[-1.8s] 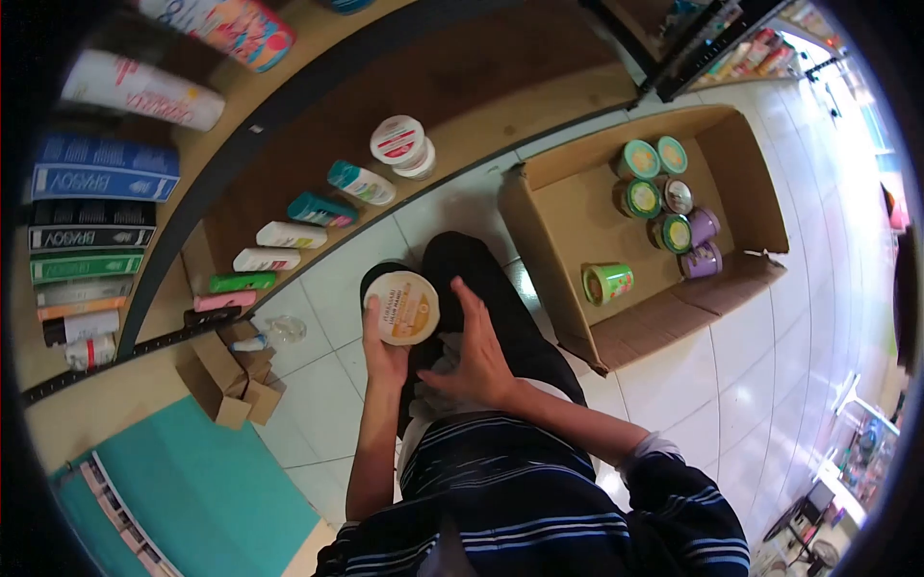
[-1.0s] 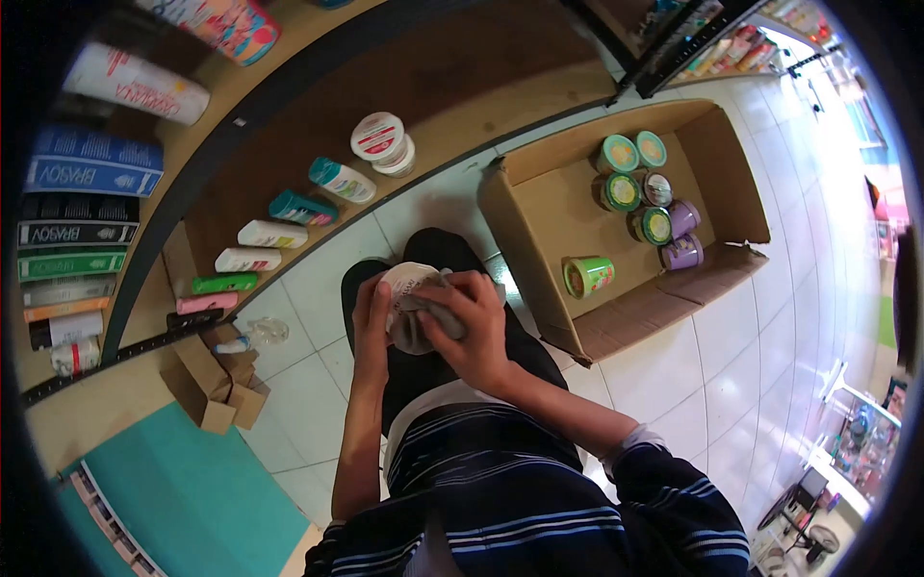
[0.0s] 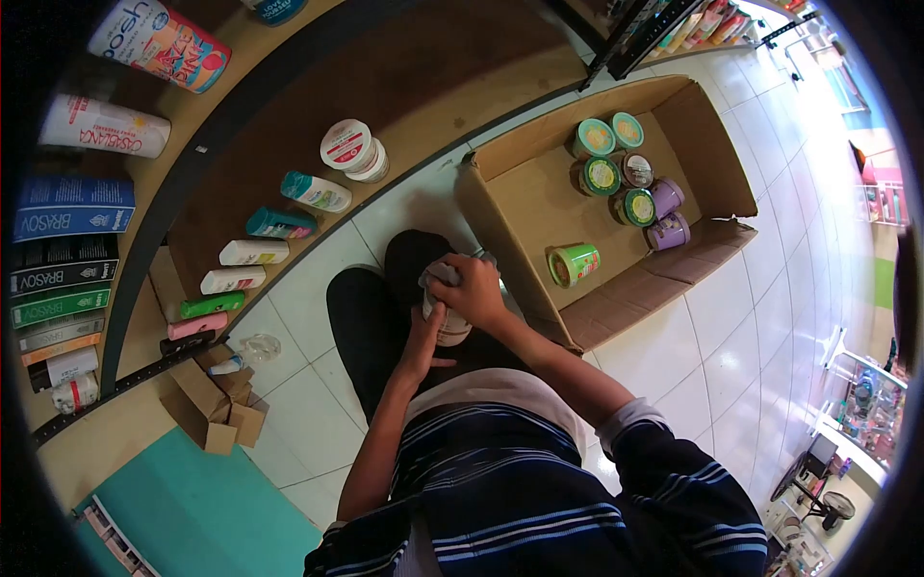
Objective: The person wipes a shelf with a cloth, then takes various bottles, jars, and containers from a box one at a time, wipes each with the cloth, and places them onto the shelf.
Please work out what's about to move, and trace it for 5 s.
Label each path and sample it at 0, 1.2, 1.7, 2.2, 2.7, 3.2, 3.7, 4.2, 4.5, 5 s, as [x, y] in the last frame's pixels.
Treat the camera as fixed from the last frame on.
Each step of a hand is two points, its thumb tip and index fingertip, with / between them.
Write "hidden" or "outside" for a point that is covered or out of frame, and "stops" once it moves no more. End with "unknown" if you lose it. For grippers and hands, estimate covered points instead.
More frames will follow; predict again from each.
cream jar with yellow-labelled lid: [450, 320] [441, 316] [459, 342] [363, 309] [425, 207] [403, 132] stops
grey cloth: [445, 280] [452, 294] [442, 296] [411, 370] [439, 339] [440, 334] [445, 333] stops
left hand: [436, 304]/[433, 300] [468, 339]/[433, 301] [469, 367]/[432, 319] [393, 342]/[369, 303] [473, 351]/[438, 299] [471, 346]/[444, 299] [472, 346]/[448, 300] stops
right hand: [431, 284]/[438, 272] [450, 296]/[452, 280] [442, 295]/[434, 294] [437, 363]/[428, 328] [440, 238]/[420, 177] [413, 155]/[402, 110] [503, 131]/[526, 98] [575, 227]/[594, 209] [607, 173]/[632, 162] [634, 204]/[655, 202]

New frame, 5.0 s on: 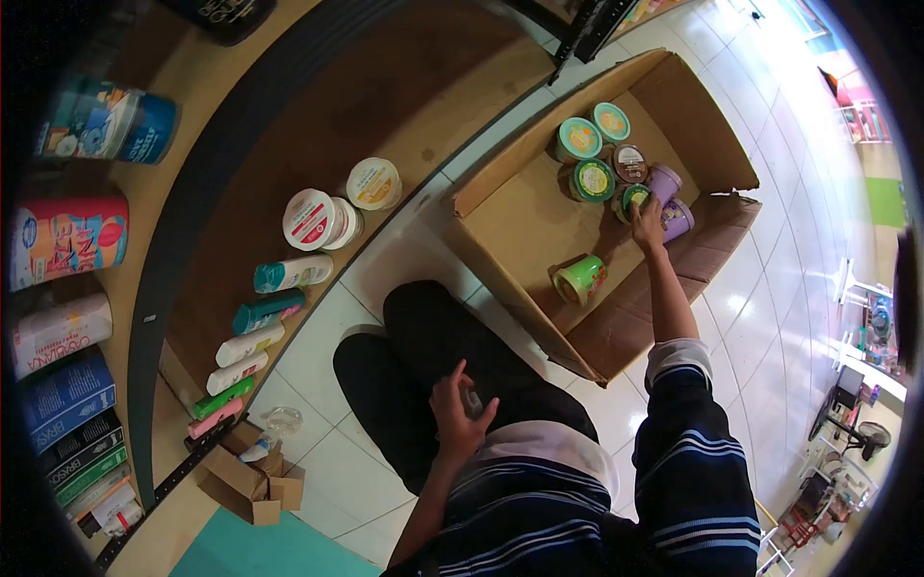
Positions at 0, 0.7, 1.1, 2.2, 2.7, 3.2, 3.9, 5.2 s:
grey cloth: [471, 401] [467, 402] [469, 400] [455, 406] [439, 457] [443, 444] [308, 496] [428, 470]
brown-lidded jar: [628, 163] [628, 163] [628, 163] [627, 159] [511, 309] [298, 430] [302, 455] [331, 474]
left hand: [497, 401]/[465, 363] [496, 403]/[463, 365] [497, 402]/[464, 365] [487, 406]/[455, 368] [450, 393]/[418, 336] [271, 465]/[304, 404] [323, 480]/[276, 416] [340, 484]/[291, 443]
right hand: [632, 202]/[653, 194] [622, 192]/[650, 176] [560, 166]/[576, 143] [616, 166]/[633, 146] [509, 337]/[502, 296] [464, 462]/[438, 450] [330, 453]/[299, 441] [425, 449]/[409, 432]

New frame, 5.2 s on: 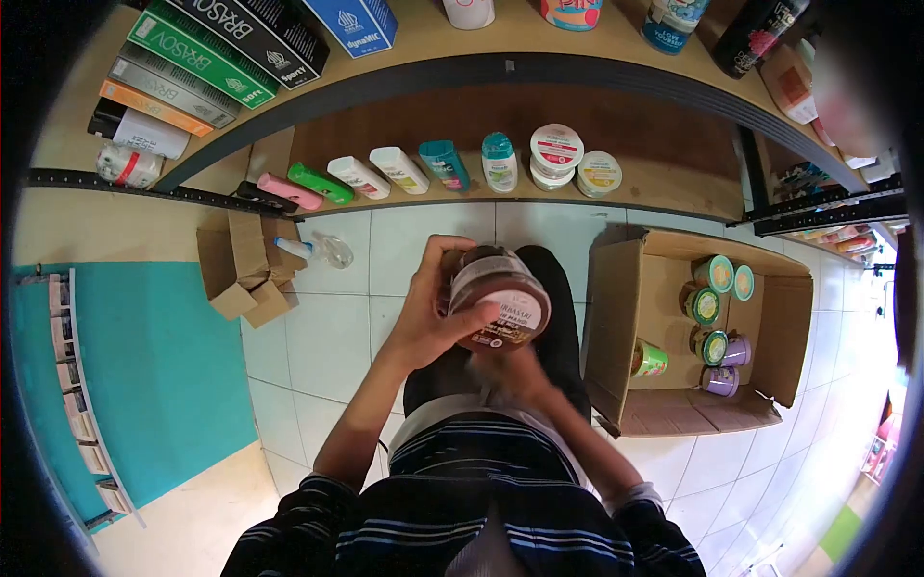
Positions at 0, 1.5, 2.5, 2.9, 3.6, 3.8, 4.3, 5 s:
grey cloth: [491, 378] [487, 368] [601, 391] stops
brown-lidded jar: [497, 299] [638, 176] stops
large open cardboard box: [697, 332] [697, 332] [697, 332] [697, 332] [728, 315] [718, 314] [717, 313] [730, 308]
left hand: [503, 311]/[478, 250] [519, 329]/[513, 318] [417, 324]/[377, 326] [425, 317]/[381, 335] [427, 317]/[374, 331] [428, 315]/[374, 333] [425, 314]/[372, 332] [515, 305]/[450, 309]
right hand: [484, 365]/[484, 342] [630, 182]/[634, 154] [581, 271]/[604, 229] [631, 351]/[661, 339] [686, 340]/[712, 328] [680, 274]/[697, 247] [658, 303]/[673, 273] [663, 300]/[691, 280]

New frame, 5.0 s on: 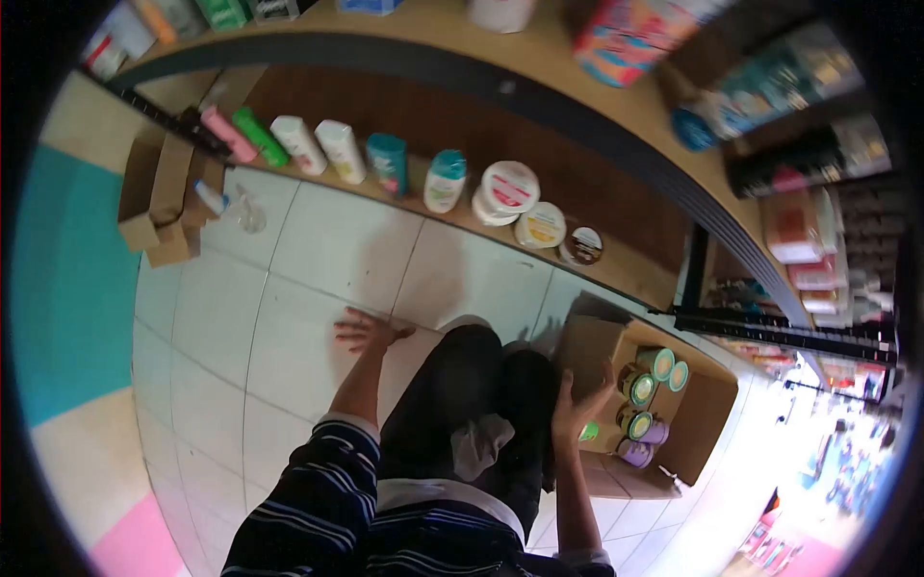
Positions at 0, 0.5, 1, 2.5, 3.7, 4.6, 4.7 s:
white bottle with teal cap: [445, 180] [445, 180] [445, 180] [427, 173] stops
stack of white jars with red labels: [505, 193] [505, 193] [505, 193] [505, 193] [499, 193] [487, 184] [487, 184]
right hand: [567, 372]/[602, 362] [465, 236]/[499, 226] [437, 223]/[454, 211] [433, 171]/[432, 142] [465, 211]/[498, 200] [511, 247]/[550, 246] [513, 237]/[544, 236]

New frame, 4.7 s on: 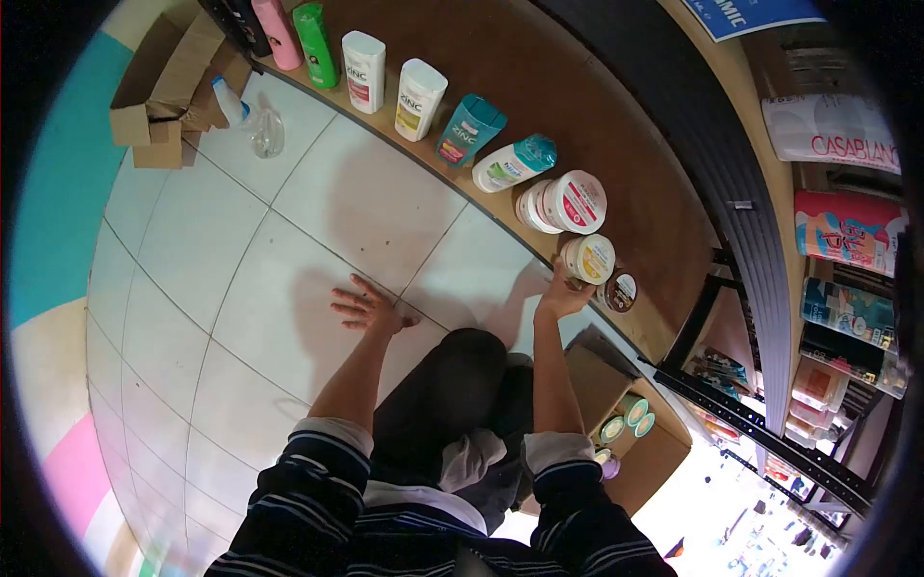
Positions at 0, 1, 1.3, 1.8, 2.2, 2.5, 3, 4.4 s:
jar with dark green lid: [599, 458] [599, 458] [599, 458] [599, 458] [599, 458] [599, 458] [603, 459] [585, 476]
left hand: [419, 314]/[347, 278] [419, 314]/[347, 277] [418, 314]/[347, 278] [419, 315]/[348, 280] [405, 312]/[351, 270] [385, 305]/[347, 269] [641, 554]/[641, 543] [592, 443]/[587, 434]
right hand: [557, 259]/[587, 268] [551, 282]/[589, 301] [592, 280]/[626, 294] [574, 281]/[612, 292] [588, 461]/[613, 460] [575, 468]/[585, 468] [593, 453]/[598, 456] [572, 500]/[613, 474]

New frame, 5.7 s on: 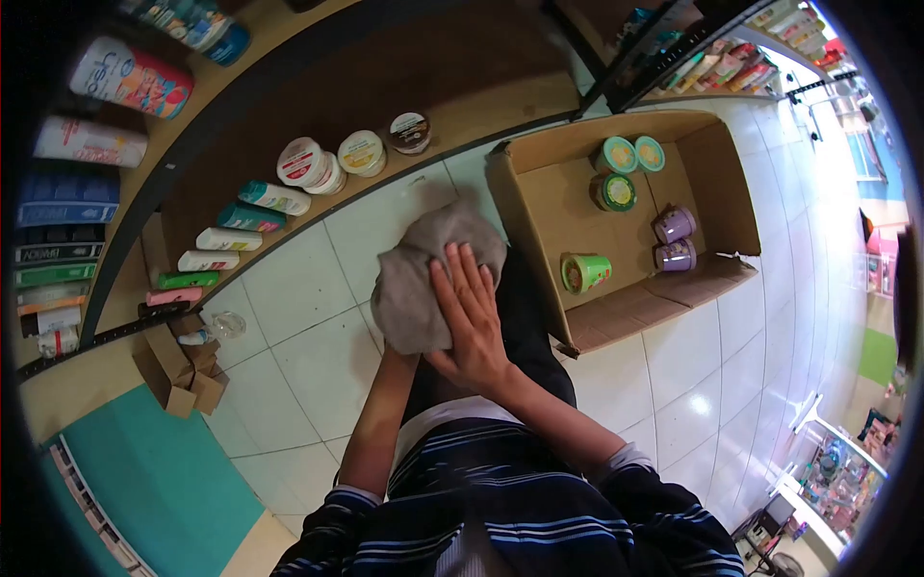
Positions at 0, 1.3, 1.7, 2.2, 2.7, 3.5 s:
grey cloth: [430, 277] [455, 375] [457, 367] stops
jar with dark green lid: hidden [429, 294] [449, 236] [448, 112] [446, 111] [441, 113]
left hand: [387, 290]/[407, 265] [387, 261]/[420, 253] [422, 272]/[453, 266] [436, 139]/[426, 97] [418, 148]/[417, 108] [420, 146]/[418, 107]
right hand: [425, 344]/[434, 268] [468, 377]/[477, 349] [457, 266]/[453, 195] [460, 135]/[442, 93] [457, 137]/[437, 97] [451, 140]/[433, 99]

